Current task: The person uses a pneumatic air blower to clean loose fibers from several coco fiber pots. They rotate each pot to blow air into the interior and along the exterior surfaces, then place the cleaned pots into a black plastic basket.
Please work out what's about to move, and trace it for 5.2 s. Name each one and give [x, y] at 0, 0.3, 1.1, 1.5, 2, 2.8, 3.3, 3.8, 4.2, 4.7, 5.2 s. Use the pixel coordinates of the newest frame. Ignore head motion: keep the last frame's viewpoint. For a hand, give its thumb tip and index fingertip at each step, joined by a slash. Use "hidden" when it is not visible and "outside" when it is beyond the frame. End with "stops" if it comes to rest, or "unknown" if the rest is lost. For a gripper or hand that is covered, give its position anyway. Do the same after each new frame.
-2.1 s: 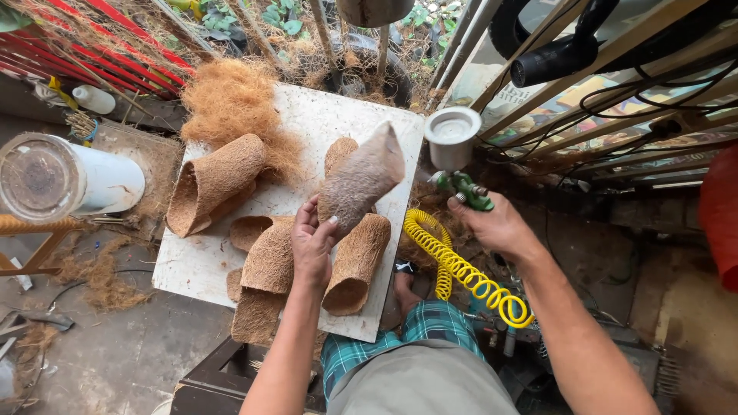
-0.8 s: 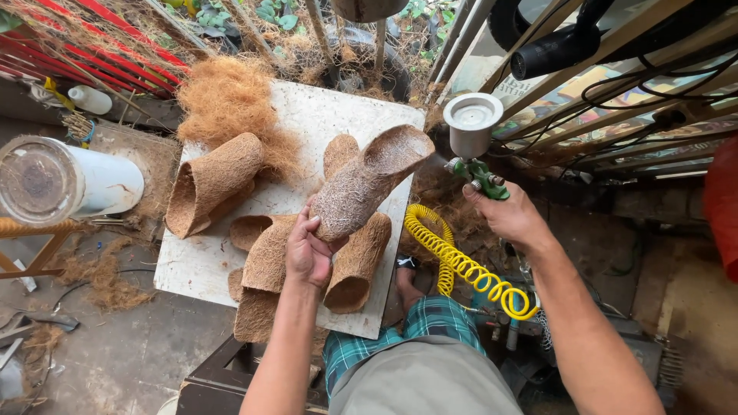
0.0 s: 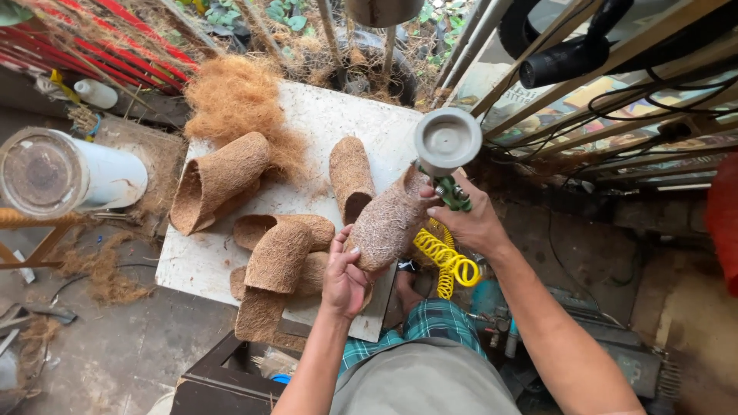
brown coco fiber slipper-shaped pot: [390, 221] [389, 235] [349, 189] [350, 178] [355, 182] [351, 183] [350, 182] [365, 182] [368, 211] [363, 229] [360, 237]
green pneumatic spray gun with metal cup: [446, 167] [430, 183] [483, 190] [468, 190] [471, 180] [455, 196] [444, 207] [434, 197] [442, 193] [468, 186] [485, 188]
left hand: [356, 251]/[351, 229] [381, 236]/[376, 203] [336, 192]/[332, 194] [347, 191]/[339, 192] [351, 195]/[344, 196] [329, 200]/[324, 190] [340, 211]/[348, 203] [350, 211]/[351, 214] [358, 213]/[350, 219] [359, 204]/[366, 207] [350, 208]/[360, 214]
right hand: [425, 210]/[429, 184] [419, 224]/[420, 215] [450, 216]/[453, 219] [440, 221]/[454, 238] [448, 213]/[463, 233] [430, 215]/[451, 232] [433, 235]/[450, 244] [424, 228]/[442, 240] [429, 224]/[446, 237] [448, 211]/[465, 230] [462, 212]/[479, 232]

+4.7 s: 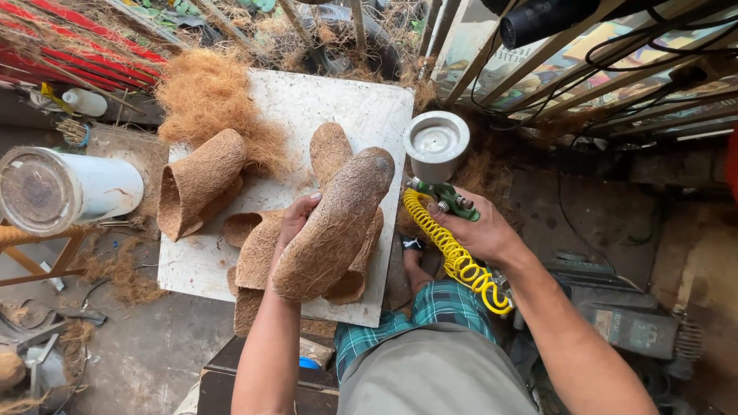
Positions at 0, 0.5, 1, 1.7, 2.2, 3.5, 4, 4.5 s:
brown coco fiber slipper-shaped pot: [336, 224] [343, 227] [347, 215] [332, 198] [352, 216] [342, 180] [329, 185] [333, 193]
green pneumatic spray gun with metal cup: [437, 171] [457, 170] [423, 208] [433, 215] [473, 170] [438, 239] [442, 226] [428, 215]
left hand: [328, 198]/[336, 200] [330, 199]/[341, 204] [325, 185]/[333, 186] [329, 187]/[329, 185] [349, 200]/[358, 202] [313, 175]/[316, 181] [296, 190]/[300, 190] [303, 201]/[306, 188]
right hand: [417, 200]/[438, 218] [434, 198]/[454, 218] [408, 237]/[432, 248] [420, 239]/[431, 254] [458, 204]/[477, 226] [429, 265]/[452, 278] [429, 258]/[445, 269] [425, 256]/[445, 264]

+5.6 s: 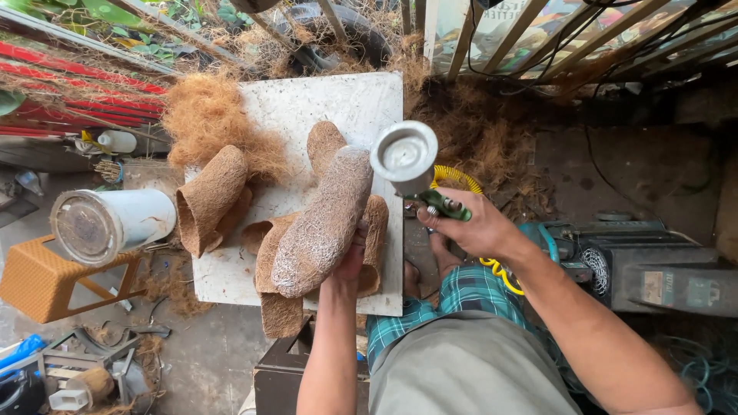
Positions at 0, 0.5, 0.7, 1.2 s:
brown coco fiber slipper-shaped pot: [324, 221] [329, 210] [327, 207] [330, 156]
green pneumatic spray gun with metal cup: [416, 179] [390, 238] [398, 236] [560, 130]
left hand: [319, 224]/[327, 208] [319, 220]/[328, 207] [313, 215]/[322, 204] [309, 205]/[315, 199]
right hand: [415, 216]/[441, 230] [402, 271]/[407, 264] [408, 267]/[408, 258] [508, 169]/[502, 165]

